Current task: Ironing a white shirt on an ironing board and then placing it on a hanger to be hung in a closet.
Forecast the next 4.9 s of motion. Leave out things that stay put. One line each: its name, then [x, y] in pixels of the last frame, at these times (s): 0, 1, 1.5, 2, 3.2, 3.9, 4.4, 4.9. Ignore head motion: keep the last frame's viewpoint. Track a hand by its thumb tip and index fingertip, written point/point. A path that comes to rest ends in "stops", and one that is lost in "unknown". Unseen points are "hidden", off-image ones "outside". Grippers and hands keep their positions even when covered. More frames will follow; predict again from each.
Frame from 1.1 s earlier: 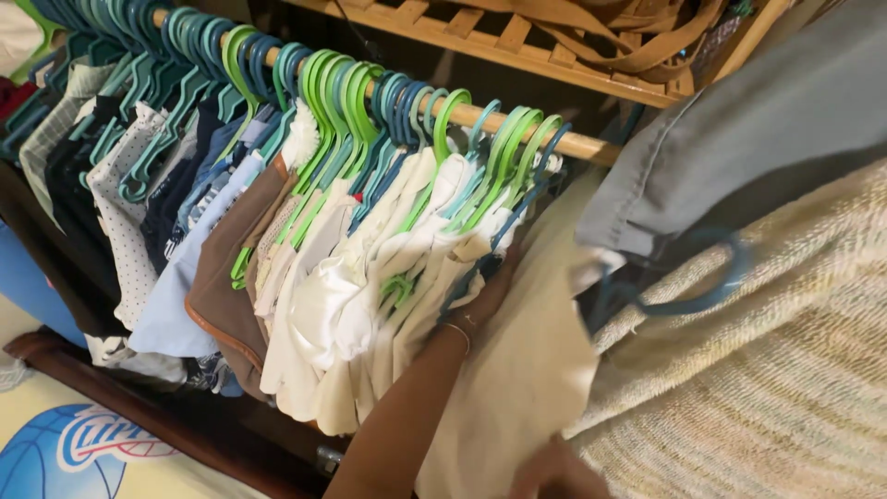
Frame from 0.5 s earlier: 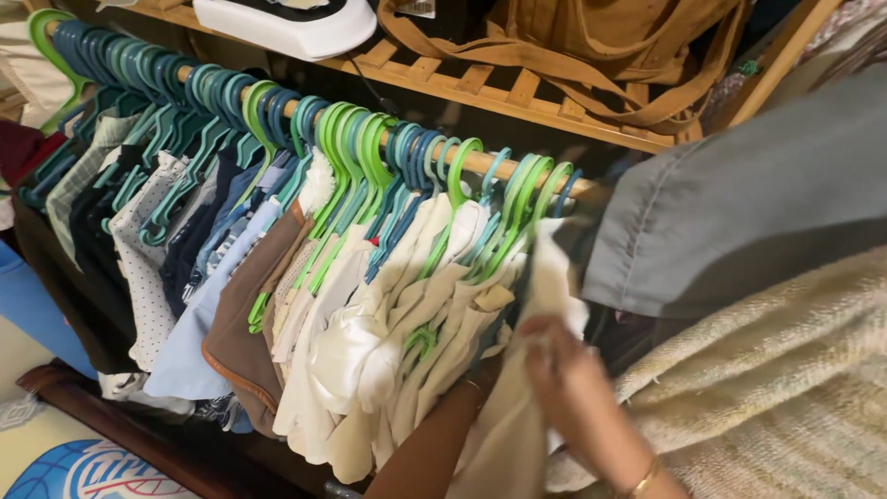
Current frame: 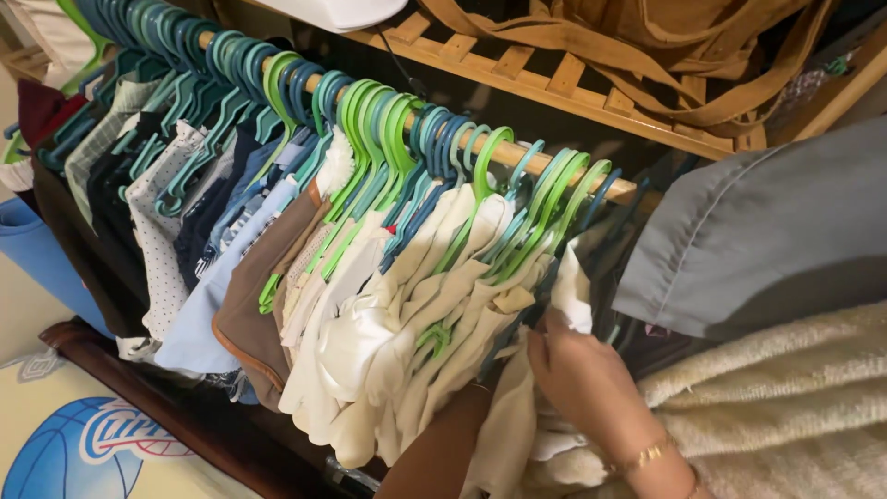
off-white shirt on a blue hanger: [524, 381] [541, 349] [545, 354] [580, 330] hidden hidden hidden hidden
bunch of white and cream clothes on hangers: [409, 326] [413, 327] [416, 327] [424, 339] [455, 343] [427, 339] stops
bunch of blue clothes on hangers: [229, 256] [229, 256] [229, 256] [229, 256] [229, 256] [281, 240] [302, 250] [302, 247]
navy garment on a hanger: [205, 222] [205, 222] [205, 222] [205, 222] [205, 222] [221, 214] [252, 216] [249, 226]
right hand: [530, 336]/[546, 333] [569, 366]/[590, 389] [569, 372]/[583, 371] [380, 307]/[360, 270] [353, 269]/[340, 256] [261, 240]/[249, 194] [313, 252]/[319, 243] [269, 236]/[253, 193]

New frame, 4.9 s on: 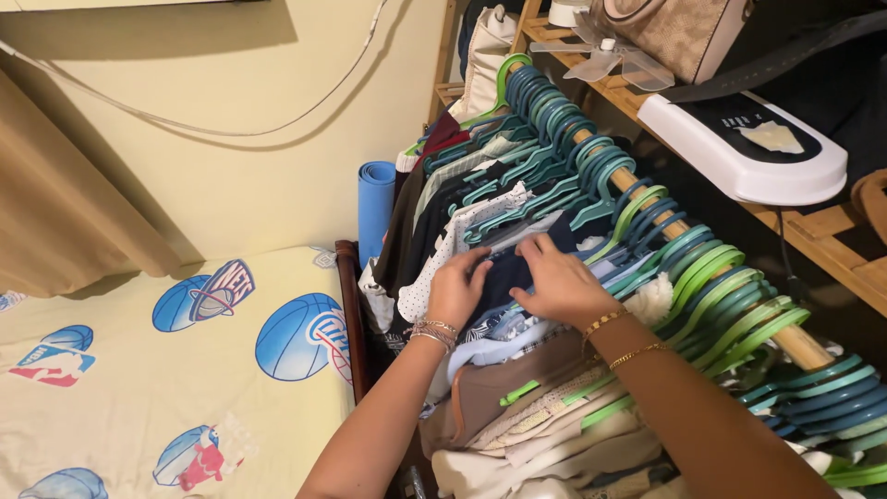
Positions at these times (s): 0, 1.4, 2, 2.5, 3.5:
navy garment on a hanger: [506, 277] [526, 283] [528, 278] [529, 277] [503, 277]
left hand: [490, 264]/[487, 252] [518, 285]/[519, 264] [529, 281]/[514, 260] [524, 263]/[519, 248] [499, 237]/[493, 226]
right hand: [514, 293]/[523, 254] [527, 293]/[543, 294] [554, 269]/[556, 248] [551, 268]/[556, 252] [545, 267]/[547, 266]

